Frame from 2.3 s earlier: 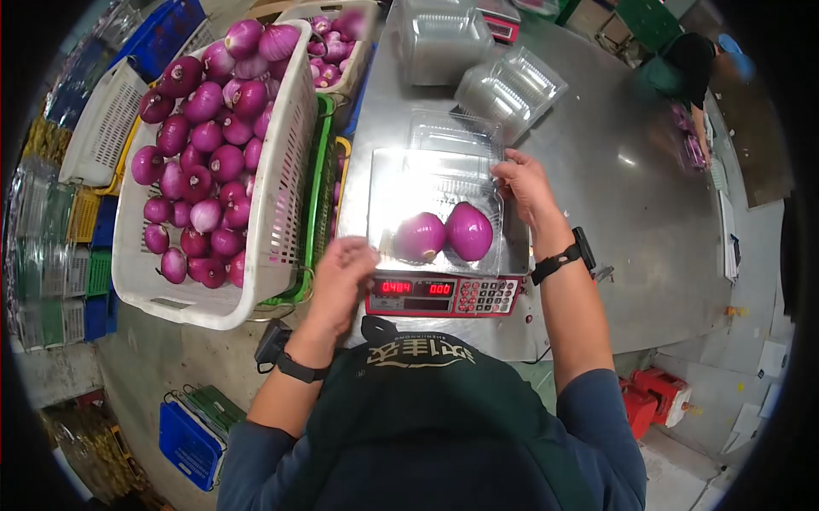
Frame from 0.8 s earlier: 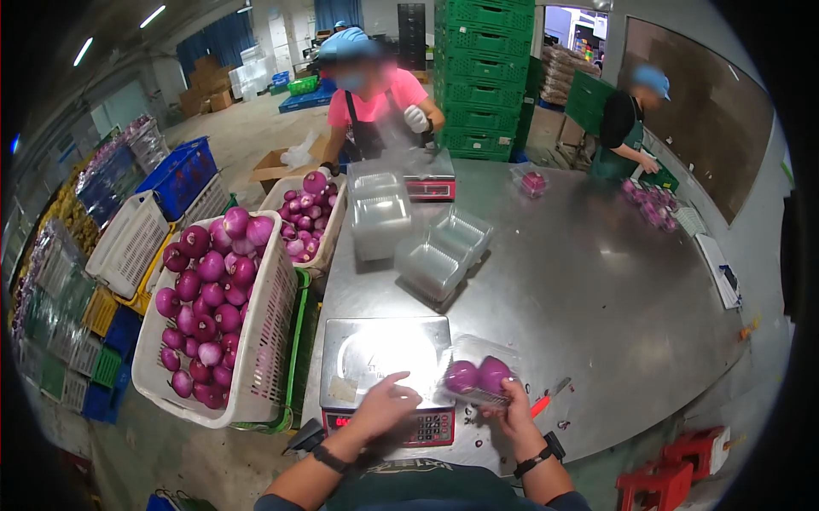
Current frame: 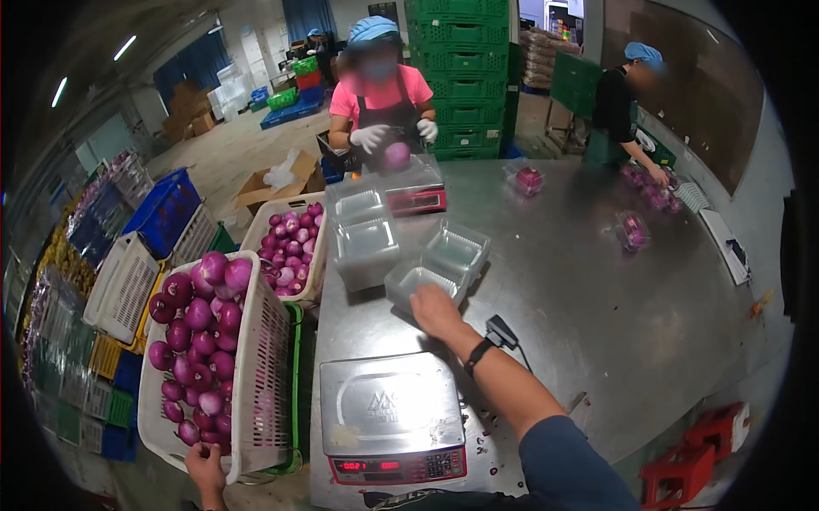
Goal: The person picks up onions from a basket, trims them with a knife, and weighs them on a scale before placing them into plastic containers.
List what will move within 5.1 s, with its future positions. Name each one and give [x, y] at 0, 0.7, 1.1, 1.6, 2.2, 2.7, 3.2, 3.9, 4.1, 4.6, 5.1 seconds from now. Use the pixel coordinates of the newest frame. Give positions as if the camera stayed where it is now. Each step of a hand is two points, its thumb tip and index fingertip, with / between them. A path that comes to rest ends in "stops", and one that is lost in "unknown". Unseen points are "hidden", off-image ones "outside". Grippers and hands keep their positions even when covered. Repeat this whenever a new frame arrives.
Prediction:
clear plastic clamshell container: hidden [463, 234] [380, 395] [376, 398] [376, 398] [376, 398] [376, 398] [376, 398] [376, 398] [376, 405] [374, 435]
red onion: hidden hidden hidden hidden [179, 372] [338, 422] [353, 425] [372, 436] [375, 439] stops
red onion: hidden hidden hidden hidden hidden [213, 318] [213, 324] [333, 441] [346, 438] stops
left hand: [215, 446]/[215, 453] [216, 449]/[214, 453] [222, 463]/[216, 456] [154, 367]/[150, 348] [172, 373]/[187, 365] [225, 328]/[209, 315] [200, 329]/[214, 318] [344, 467]/[326, 427] [355, 463]/[340, 427] [333, 460]/[319, 435] [324, 459]/[320, 456]
right hand: [413, 296]/[417, 293] [443, 273]/[446, 279] [356, 457]/[365, 454] [329, 465]/[331, 453] [213, 426]/[217, 383] [314, 435]/[351, 404] [329, 444]/[368, 403] [361, 457]/[372, 416] [370, 458]/[374, 418] [403, 384]/[425, 363] [400, 474]/[404, 431]

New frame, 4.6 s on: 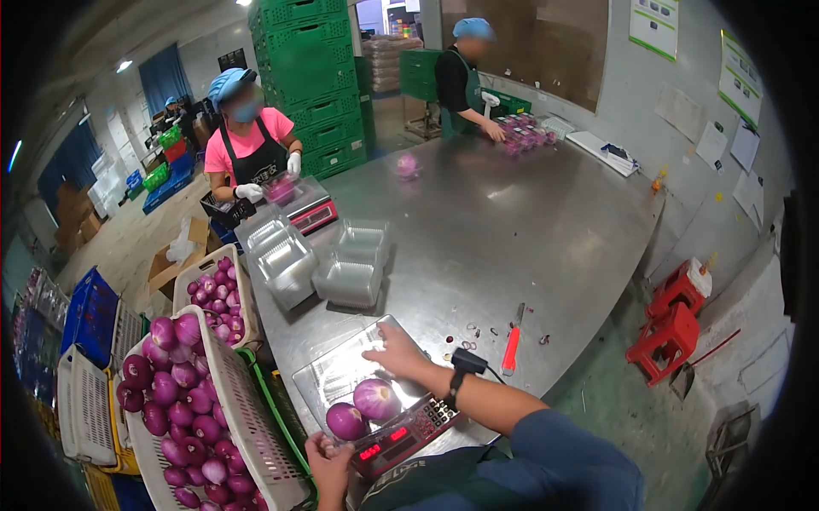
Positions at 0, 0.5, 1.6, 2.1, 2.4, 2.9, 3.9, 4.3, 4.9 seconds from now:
clear plastic clamshell container: [356, 383] [368, 396] [464, 323] [492, 170] stops
clear plastic clamshell container: hidden hidden hidden hidden hidden [358, 260] [366, 373] stops
red onion: [375, 399] [375, 399] [475, 306] [495, 180] hidden hidden hidden hidden hidden
red onion: [344, 420] [344, 420] [449, 315] [487, 172] hidden hidden hidden hidden hidden
red onion: hidden hidden hidden hidden hidden hidden [214, 438] [293, 397] [350, 384]
left hand: [348, 448]/[324, 435] [341, 449]/[335, 450] [390, 396]/[380, 391] [232, 507]/[220, 506] [242, 501]/[240, 505] [253, 508]/outside [197, 429]/[214, 426] [236, 479]/[230, 467] [214, 440]/[222, 438]
right hand: [368, 350]/[377, 326] [410, 422]/[390, 382] [488, 307]/[478, 318] [412, 252]/[413, 248] [338, 285]/[348, 286] [360, 250]/[363, 258] [221, 458]/[201, 409] [282, 402]/[288, 374] [341, 386]/[350, 360]

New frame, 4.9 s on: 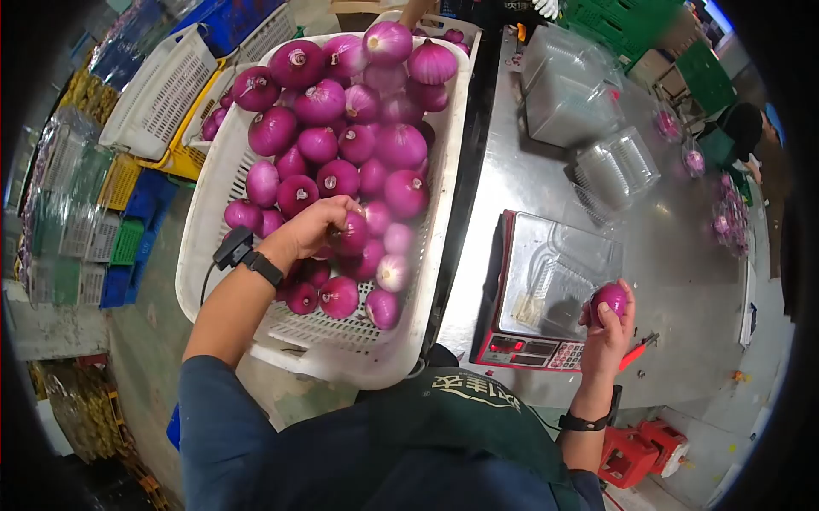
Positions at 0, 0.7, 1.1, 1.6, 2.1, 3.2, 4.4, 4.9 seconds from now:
clear plastic clamshell container: [566, 275] [566, 275] [566, 275] [566, 275] [566, 275] [566, 275] [566, 301] [610, 334]
red onion: [609, 304] [629, 318] [630, 321] [648, 346] [657, 349] [593, 334] [581, 326] hidden
red onion: [347, 233] [341, 241] [366, 208] [559, 260] [579, 304] [565, 291] [565, 291] hidden
red onion: hidden hidden [362, 293] [542, 334] hidden [555, 316] [556, 316] hidden
left hand: [356, 214]/[364, 216] [385, 211]/[380, 213] [327, 205]/[414, 233] [604, 299]/[594, 263] [594, 336]/[603, 297] [569, 330]/[571, 305] [533, 330]/[529, 326] [587, 338]/[585, 320]
right hand: [610, 303]/[621, 280] [646, 314]/[624, 302] [648, 316]/[627, 303] [657, 345]/[649, 326] [664, 349]/[657, 334] [595, 312]/[606, 293] [591, 354]/[597, 328] [630, 350]/[624, 329]

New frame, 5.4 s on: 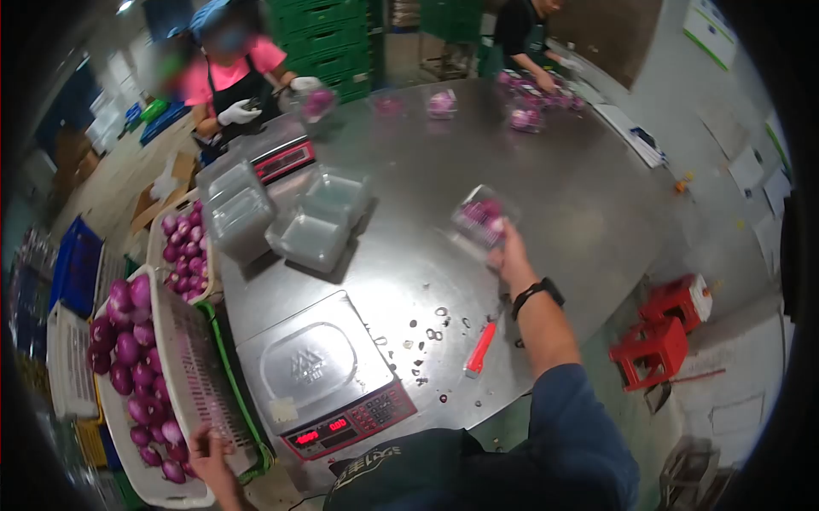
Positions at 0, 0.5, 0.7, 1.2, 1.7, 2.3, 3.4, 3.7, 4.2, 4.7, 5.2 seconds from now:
clear plastic clamshell container: [484, 220] hidden hidden hidden hidden hidden [515, 140] stops
clear plastic clamshell container: hidden [321, 215] [326, 212] [325, 211] [303, 358] stops
red onion: hidden hidden hidden [163, 434] [172, 425] [207, 422] [290, 398] [309, 397] [329, 377] [317, 373] [319, 370]
red onion: hidden hidden hidden hidden hidden hidden [134, 425] [171, 453] [251, 411] [281, 392] [276, 390]
left hand: [213, 433]/[208, 427] [188, 474]/[187, 474] [190, 475]/[190, 477] [149, 442]/[140, 438] [165, 428]/[165, 426] [158, 446]/[178, 423] [112, 431]/[127, 411] [167, 477]/[153, 429] [273, 434]/[235, 394] [291, 408]/[263, 379] [243, 417]/[236, 408]
right hand: [502, 223]/[494, 229] [295, 246]/[296, 240] [288, 247]/[301, 247] [307, 219]/[318, 222] [289, 415]/[289, 409] [184, 463]/[175, 407] [252, 432]/[272, 384] [280, 435]/[291, 386] [317, 412]/[310, 368] [311, 399]/[298, 365] [323, 325]/[335, 313]

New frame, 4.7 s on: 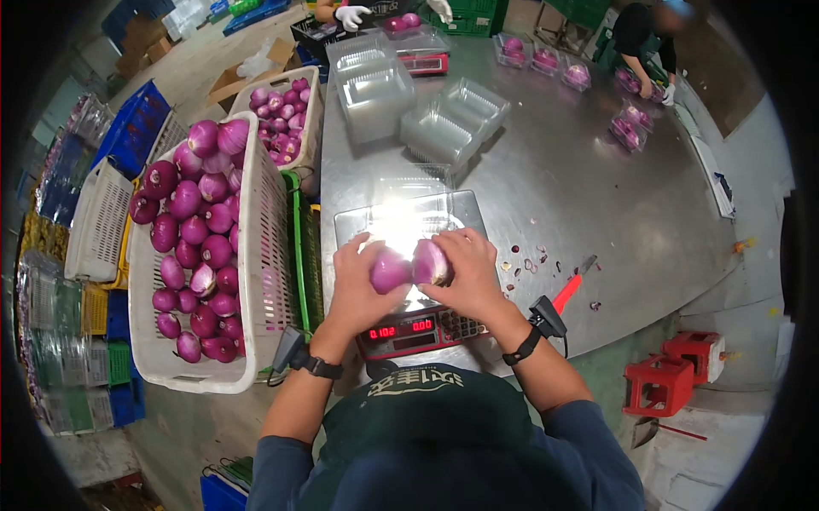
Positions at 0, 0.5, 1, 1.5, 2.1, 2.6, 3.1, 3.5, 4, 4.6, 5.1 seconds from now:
clear plastic clamshell container: [412, 230] [412, 230] [413, 260] [424, 270] [524, 248] [620, 138] stops
clear plastic clamshell container: hidden hidden hidden hidden hidden hidden [456, 113] [442, 126] [422, 131] [412, 237] [412, 237]
red onion: [430, 262] [433, 259] [433, 259] [451, 268] [556, 251] hidden hidden hidden hidden hidden hidden
red onion: [390, 270] [385, 266] [385, 266] [409, 270] [531, 236] hidden hidden hidden hidden hidden hidden
red onion: hidden hidden hidden hidden hidden hidden hidden hidden [161, 301] [189, 274] [324, 271]
left hand: [402, 288]/[386, 247] [334, 289]/[323, 279] [351, 303]/[357, 296] [385, 306]/[382, 286] [435, 291]/[426, 276] [217, 335]/[209, 328] [225, 342]/[222, 347] [226, 349]/[222, 350] [164, 311]/[150, 291] [169, 268]/[184, 267] [176, 306]/[164, 299]
right hand: [431, 283]/[437, 240] [467, 210]/[473, 205] [468, 280]/[455, 228] [478, 304]/[479, 285] [573, 248]/[562, 248] [585, 159]/[585, 160] [441, 131]/[448, 130] [437, 153]/[450, 151] [422, 176]/[441, 172] [281, 294]/[272, 239] [275, 287]/[297, 248]

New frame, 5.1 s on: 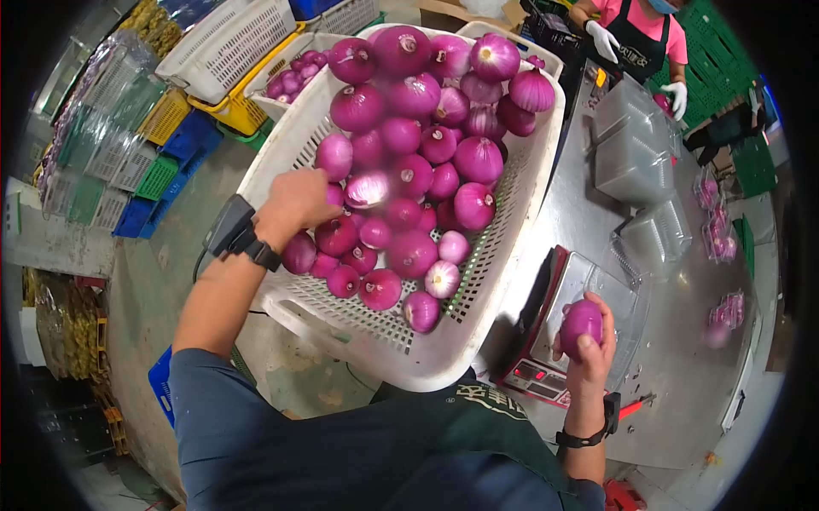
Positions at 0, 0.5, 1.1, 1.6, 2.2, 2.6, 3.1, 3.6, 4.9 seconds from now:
red onion: [582, 327] [577, 355] [579, 356] [620, 371] [608, 363] stops
red onion: [328, 197] [346, 197] [592, 294] [627, 330] [597, 336] stops
red onion: hidden hidden hidden hidden hidden hidden [409, 196] [535, 380] [625, 436]
knife with orange-red handle: [632, 408] [632, 408] [632, 408] [632, 408] [632, 408] [632, 408] [632, 408] [635, 406] [607, 442]
left hand: [337, 212]/[318, 190] [354, 223]/[359, 181] [537, 269]/[558, 210] [361, 167]/[355, 156] [387, 224]/[385, 205] [425, 231]/[406, 201] [414, 213]/[413, 181] [539, 415]/[532, 331] [619, 457]/[634, 422]
right hand: [578, 339]/[586, 296] [609, 327]/[591, 322] [614, 304]/[597, 274] [618, 341]/[636, 312] [614, 347]/[623, 330] [635, 352]/[631, 347] [650, 394]/[652, 392] [629, 405]/[634, 410] [604, 445]/[615, 437]

